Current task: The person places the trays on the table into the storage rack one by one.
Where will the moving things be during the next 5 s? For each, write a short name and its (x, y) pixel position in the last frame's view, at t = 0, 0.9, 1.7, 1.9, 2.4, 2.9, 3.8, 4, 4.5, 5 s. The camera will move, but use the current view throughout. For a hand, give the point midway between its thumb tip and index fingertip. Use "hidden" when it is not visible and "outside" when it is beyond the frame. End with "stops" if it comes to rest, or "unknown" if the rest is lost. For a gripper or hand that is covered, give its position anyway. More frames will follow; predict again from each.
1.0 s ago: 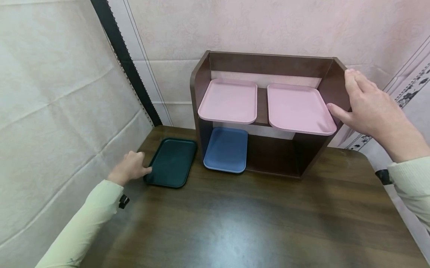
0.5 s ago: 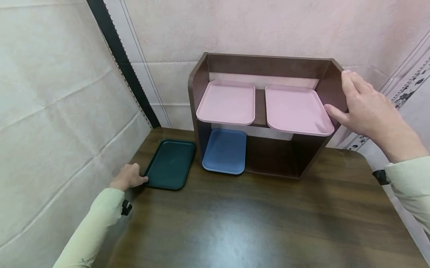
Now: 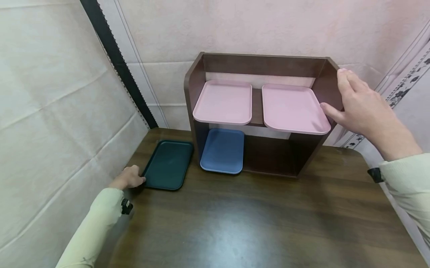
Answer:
dark green tray: (168, 165) (165, 164) (164, 178) (162, 182) (168, 192) (190, 194) (247, 185) (255, 179) (264, 160) (271, 153)
left hand: (140, 179) (136, 176) (130, 185) (127, 189) (132, 196) (154, 196) (209, 187) (220, 183) (234, 168) (244, 161)

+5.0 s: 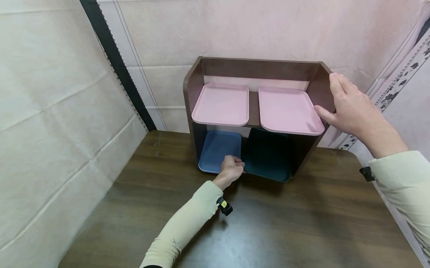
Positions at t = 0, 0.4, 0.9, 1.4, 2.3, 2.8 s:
left hand: (242, 162) (246, 161) (248, 164) (248, 170) (250, 174) (241, 172)

